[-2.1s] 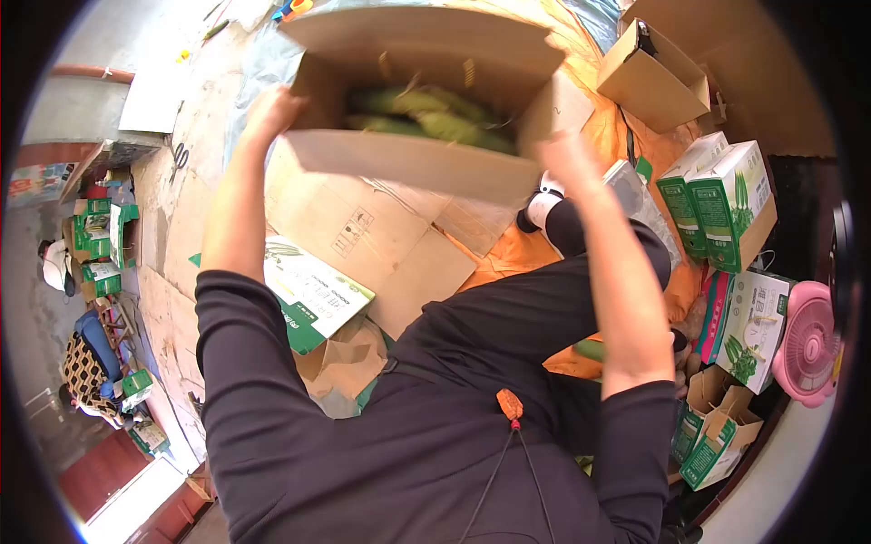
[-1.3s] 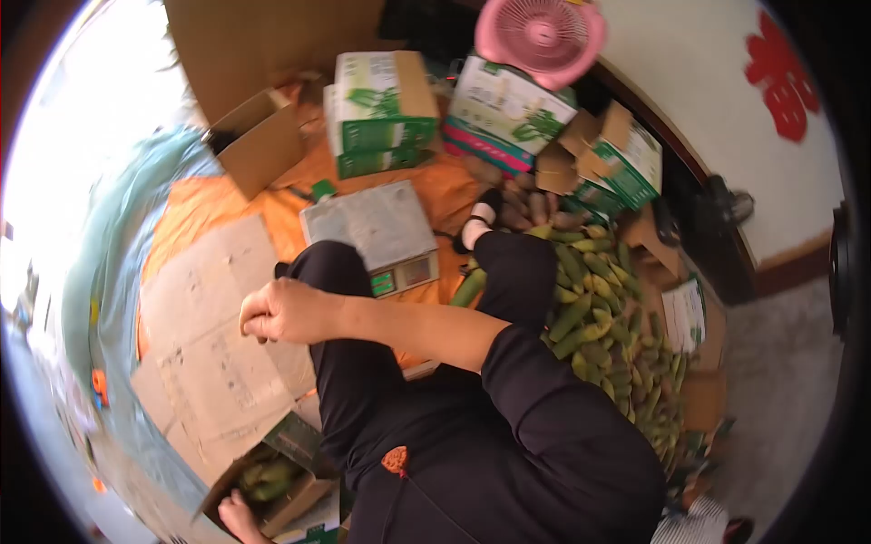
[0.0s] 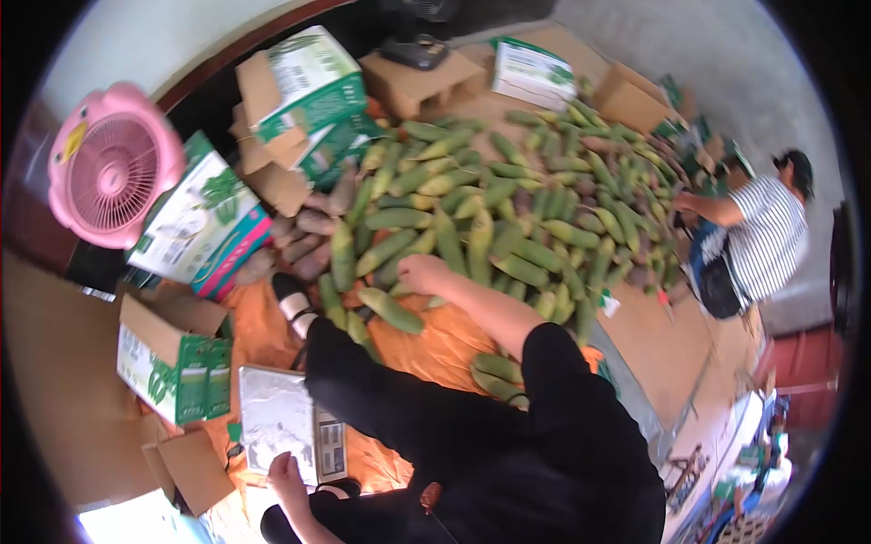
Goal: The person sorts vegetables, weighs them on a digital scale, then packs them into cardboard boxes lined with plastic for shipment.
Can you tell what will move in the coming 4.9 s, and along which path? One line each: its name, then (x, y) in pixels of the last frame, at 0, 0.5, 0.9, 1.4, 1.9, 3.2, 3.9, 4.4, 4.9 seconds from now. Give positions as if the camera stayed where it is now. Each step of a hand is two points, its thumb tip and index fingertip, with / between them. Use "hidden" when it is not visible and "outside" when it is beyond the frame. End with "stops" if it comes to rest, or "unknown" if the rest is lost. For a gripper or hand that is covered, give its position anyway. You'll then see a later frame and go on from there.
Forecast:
green and white carton with yellow handles: (302, 90) (307, 85) (318, 83) (317, 103) (413, 119) (221, 430) (229, 436) (235, 446) (239, 446)
left hand: (291, 461)/(287, 456) (285, 464)/(284, 459) (284, 455)/(284, 452) (288, 466)/(285, 461) (292, 493)/(290, 487) (262, 527)/(257, 513) (274, 483)/(263, 475) (277, 484)/(267, 481) (274, 487)/(269, 486)
right hand: (403, 278)/(401, 279) (270, 158)/(271, 156) (266, 138)/(268, 136) (332, 106)/(334, 110) (380, 39)/(386, 36) (242, 505)/(236, 503) (260, 441)/(260, 442) (368, 308)/(367, 303) (501, 256)/(506, 262)

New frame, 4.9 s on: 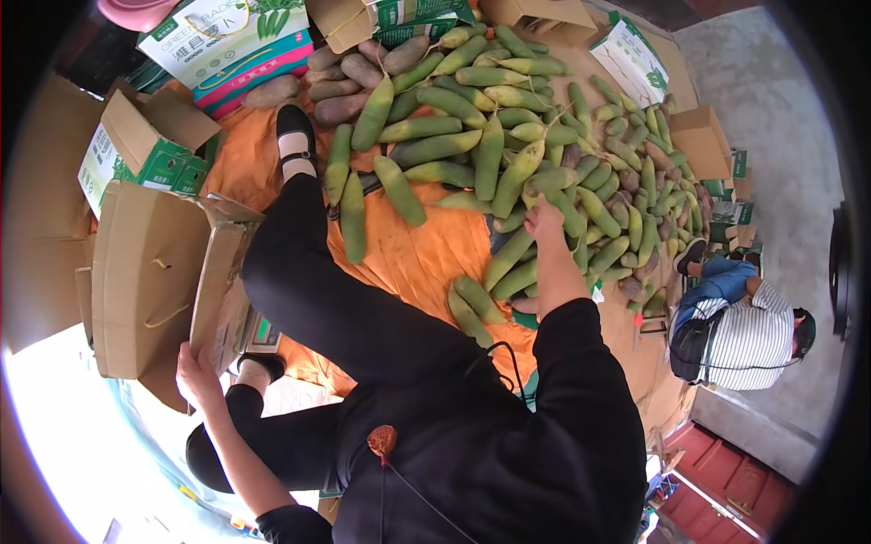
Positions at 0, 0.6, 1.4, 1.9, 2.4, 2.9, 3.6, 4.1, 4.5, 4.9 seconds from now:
green and white carton with yellow handles: (174, 288) (174, 287) (171, 288) (161, 295) (159, 295) (168, 290) (173, 291) (169, 291) (162, 300) (157, 306)
green radish: (551, 180) (540, 186) (502, 223) (191, 133) (205, 291) hidden hidden (224, 258) stops
green radish: (479, 299) (479, 299) (479, 299) hidden hidden hidden (477, 298) (480, 300) (470, 232) (308, 95)
right hand: (538, 193)/(537, 201) (528, 195)/(531, 202) (494, 218)/(512, 212) (183, 202)/(167, 141) (200, 295)/(196, 286) (171, 264)/(154, 233) (480, 295)/(481, 276) (469, 294)/(465, 281) (467, 247)/(471, 215) (284, 128)/(298, 54)

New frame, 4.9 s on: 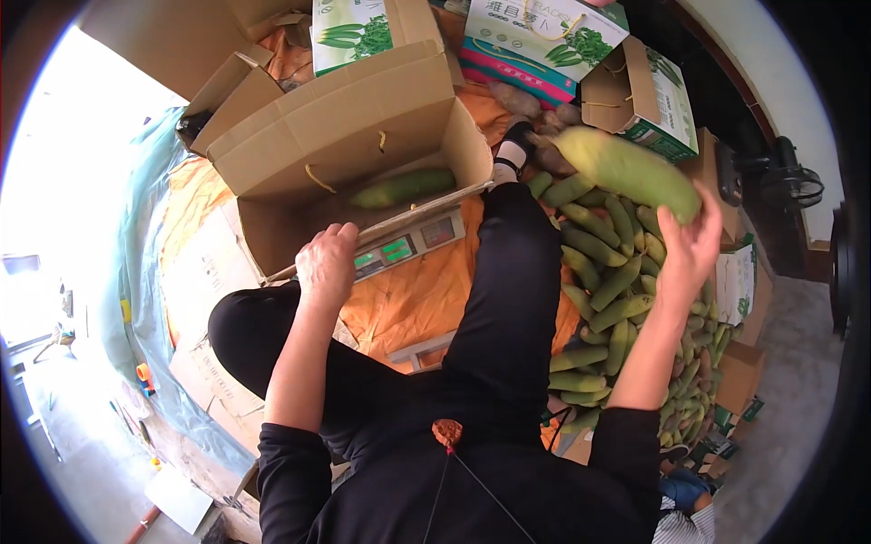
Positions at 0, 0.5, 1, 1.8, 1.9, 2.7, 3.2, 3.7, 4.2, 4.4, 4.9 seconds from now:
green and white carton with yellow handles: (351, 163) (346, 157) (365, 165) (379, 156) (376, 153) (353, 160) (337, 149) (361, 146) (373, 160) (375, 163) (371, 168)
green radish: (626, 170) (380, 166) (397, 180) (420, 199) stops
green radish: (550, 253) (550, 253) (550, 253) (548, 250) (548, 250) (570, 231) (348, 162) hidden hidden hidden hidden
right hand: (663, 207)/(693, 183) (396, 163)/(421, 136) (596, 180)/(603, 173) (554, 268)/(547, 254) (549, 264)/(540, 251) (574, 250)/(585, 226) (395, 180)/(386, 128) (296, 226)/(296, 183) (599, 252)/(603, 246) (604, 291)/(613, 291) (608, 283)/(628, 290)

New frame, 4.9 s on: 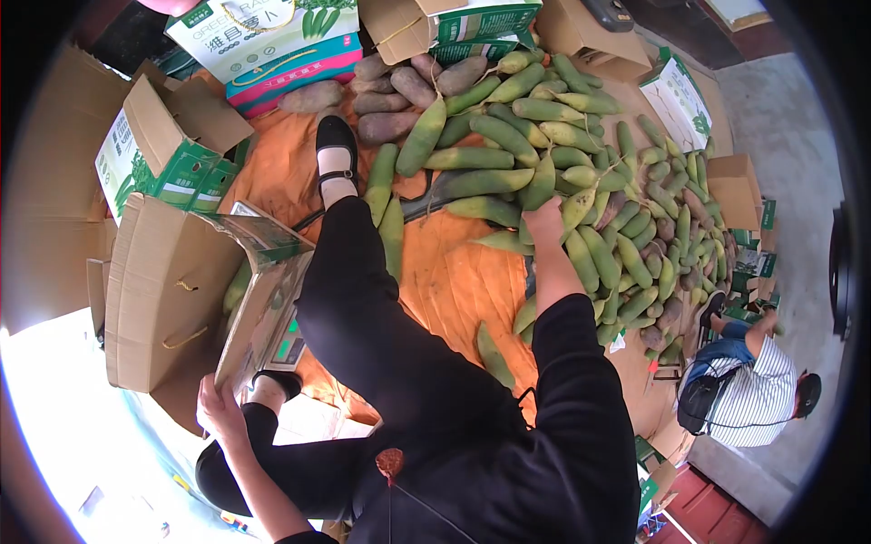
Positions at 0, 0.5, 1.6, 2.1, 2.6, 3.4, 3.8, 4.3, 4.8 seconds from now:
green and white carton with yellow handles: (199, 310) (198, 308) (175, 324) (171, 321) (185, 313) (182, 309) (178, 313) (174, 323) (168, 311)
green radish: (539, 184) (488, 223) (368, 144) (202, 339) (219, 314) stops
green radish: (392, 238) (392, 238) (392, 238) (392, 238) (392, 238) (393, 218) (380, 198) (339, 141) (167, 374)
right hand: (523, 212)/(553, 203) (469, 249)/(484, 242) (374, 207)/(343, 145) (190, 355)/(161, 338) (414, 207)/(417, 188) (375, 268)/(356, 259) (409, 259)/(385, 245) (293, 220)/(281, 158) (181, 388)/(158, 366)

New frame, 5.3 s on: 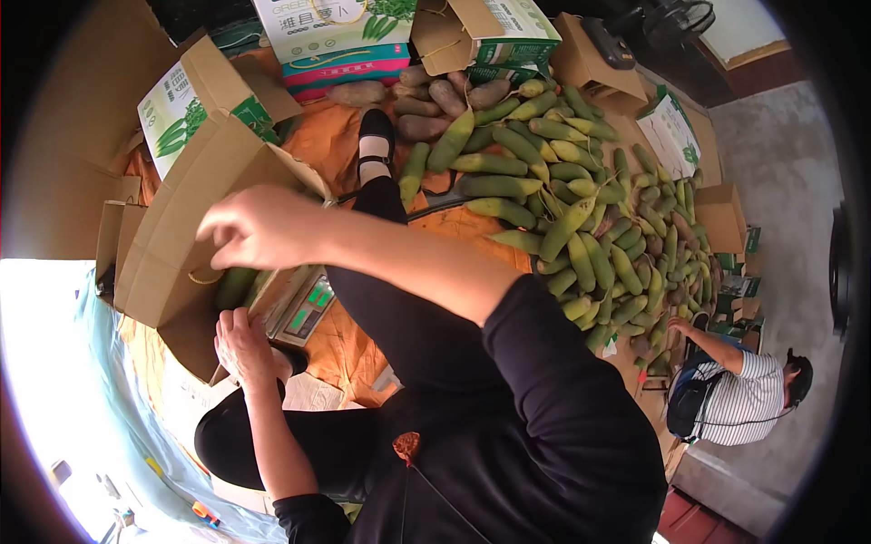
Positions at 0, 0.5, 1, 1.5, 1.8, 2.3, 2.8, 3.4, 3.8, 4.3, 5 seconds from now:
green and white carton with yellow handles: (218, 238) (228, 238) (224, 236) (220, 237) (217, 241) (198, 250) (209, 257) (214, 262) (221, 265) (223, 267) (230, 252)
green radish: (213, 303) (237, 298) (260, 294) stops
green radish: (412, 174) (412, 174) (411, 166) (415, 172) (428, 184) (259, 217) (257, 225) (279, 239) stops
right hand: (222, 266)/(210, 237) (441, 219)/(442, 216) (398, 184)/(415, 182) (414, 186)/(418, 188) (437, 181)/(426, 186) (251, 234)/(235, 243) (226, 269)/(240, 255) (461, 208)/(457, 202) (479, 290)/(478, 292) (484, 295)/(481, 301) (484, 306)/(486, 311)

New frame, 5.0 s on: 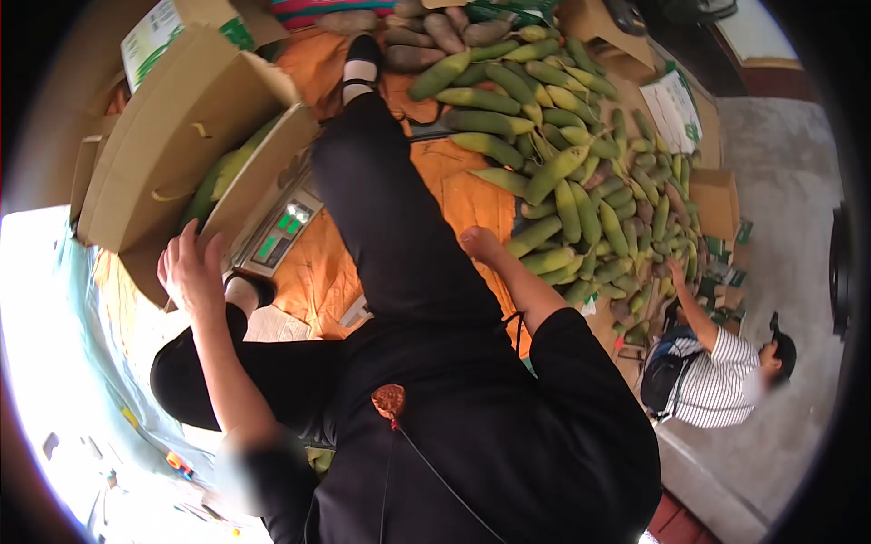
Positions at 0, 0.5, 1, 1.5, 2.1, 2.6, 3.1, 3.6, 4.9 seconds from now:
green and white carton with yellow handles: (193, 163) (200, 159) (203, 162) (203, 157) (180, 162) (163, 176) (162, 179) (160, 182) (190, 186)
green radish: hidden (478, 281) (478, 281) (472, 280) (492, 202) (246, 9) (179, 222) (194, 198) (194, 198)
left hand: (211, 239)/(193, 221) (212, 237)/(194, 223) (211, 242)/(192, 225) (206, 254)/(188, 235) (201, 253)/(196, 239) (197, 261)/(193, 241) (196, 265)/(189, 239) (194, 250)/(178, 233) (136, 268)/(128, 284)
right hand: (462, 241)/(464, 247) (523, 273)/(523, 270) (507, 288)/(508, 291) (465, 293)/(480, 274) (485, 216)/(497, 193) (212, 71)/outside (176, 215)/(148, 200) (258, 47)/(263, 40) (265, 81)/(298, 72)

